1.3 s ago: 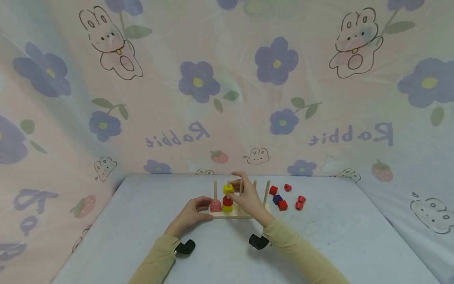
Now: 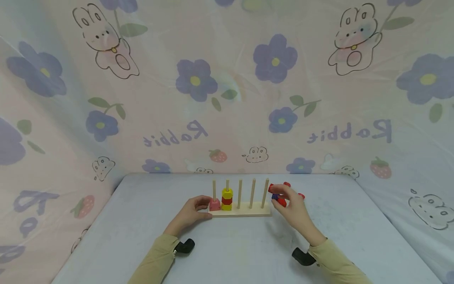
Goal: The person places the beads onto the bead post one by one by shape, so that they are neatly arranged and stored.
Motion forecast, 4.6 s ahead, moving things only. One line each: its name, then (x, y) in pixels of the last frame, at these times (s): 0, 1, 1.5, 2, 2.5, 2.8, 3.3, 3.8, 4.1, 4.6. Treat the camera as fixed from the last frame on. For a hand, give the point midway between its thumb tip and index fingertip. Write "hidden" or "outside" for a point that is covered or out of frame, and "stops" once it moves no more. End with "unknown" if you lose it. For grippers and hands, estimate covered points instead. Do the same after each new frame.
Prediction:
red square bead: (282, 203) (282, 204) (281, 204) (283, 206) (279, 187) (274, 172) (247, 172) (241, 178) (240, 189) (239, 204)
right hand: (273, 196) (282, 207) (283, 205) (285, 206) (282, 186) (277, 172) (251, 173) (244, 180) (244, 190) (243, 204)

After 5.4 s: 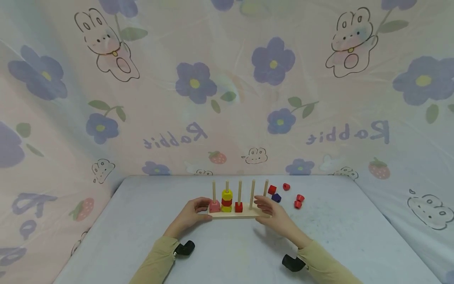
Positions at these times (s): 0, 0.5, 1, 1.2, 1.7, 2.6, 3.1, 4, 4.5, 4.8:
dark blue square bead: (276, 198) (276, 198) (276, 198) (276, 198) (275, 200) (271, 171) (247, 174) (240, 190) (239, 202) (239, 202)
right hand: (257, 209) (279, 202) (281, 198) (279, 197) (277, 201) (275, 172) (251, 175) (244, 191) (244, 201) (244, 202)

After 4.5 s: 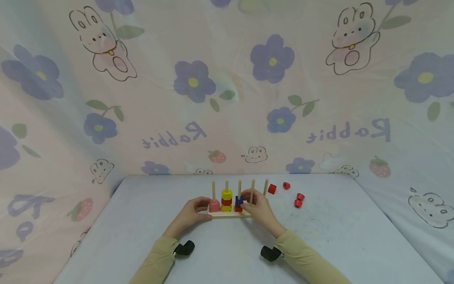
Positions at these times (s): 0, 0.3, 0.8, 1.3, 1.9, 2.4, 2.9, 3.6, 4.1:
red square bead: (272, 189) (272, 189) (272, 189) (272, 189) (272, 188) (271, 191) (276, 188) (271, 164) (243, 174)
right hand: (244, 201) (244, 202) (262, 207) (283, 194) (276, 188) (273, 189) (278, 188) (273, 164) (245, 175)

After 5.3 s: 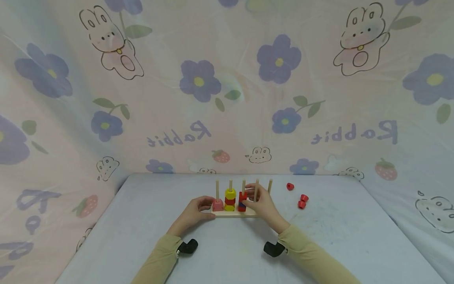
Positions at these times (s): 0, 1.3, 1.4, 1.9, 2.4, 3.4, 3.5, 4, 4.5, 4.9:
red heart bead: (302, 204) (302, 204) (302, 204) (303, 205) (302, 206) (287, 184) (284, 180) (269, 172) (257, 178) (255, 190)
right hand: (246, 195) (294, 203) (299, 203) (308, 205) (304, 208) (288, 187) (287, 182) (271, 174) (260, 180) (257, 192)

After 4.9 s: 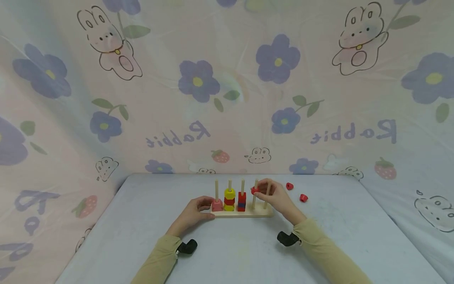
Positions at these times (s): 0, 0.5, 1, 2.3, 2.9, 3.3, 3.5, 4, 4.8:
red heart bead: (255, 190) (253, 205) stops
red heart bead: (304, 198) (304, 198) (304, 198) (304, 198) (301, 193) (288, 179) (281, 173) (263, 173) (255, 196)
right hand: (257, 192) (256, 206) (260, 204) (305, 199) (301, 193) (289, 180) (282, 175) (264, 174) (256, 195)

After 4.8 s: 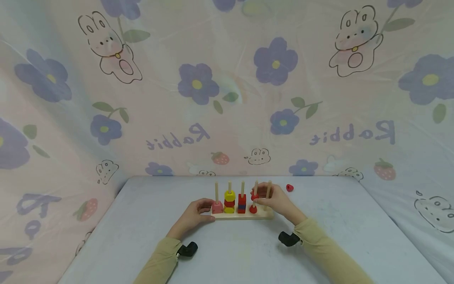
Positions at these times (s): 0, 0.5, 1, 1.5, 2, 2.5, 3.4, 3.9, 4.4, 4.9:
red heart bead: (289, 188) (289, 188) (289, 188) (289, 188) (290, 190) (291, 194) (290, 199) (289, 197) (287, 186) (273, 177)
right hand: (255, 197) (257, 204) (282, 190) (293, 187) (292, 189) (292, 195) (291, 200) (291, 199) (288, 188) (275, 178)

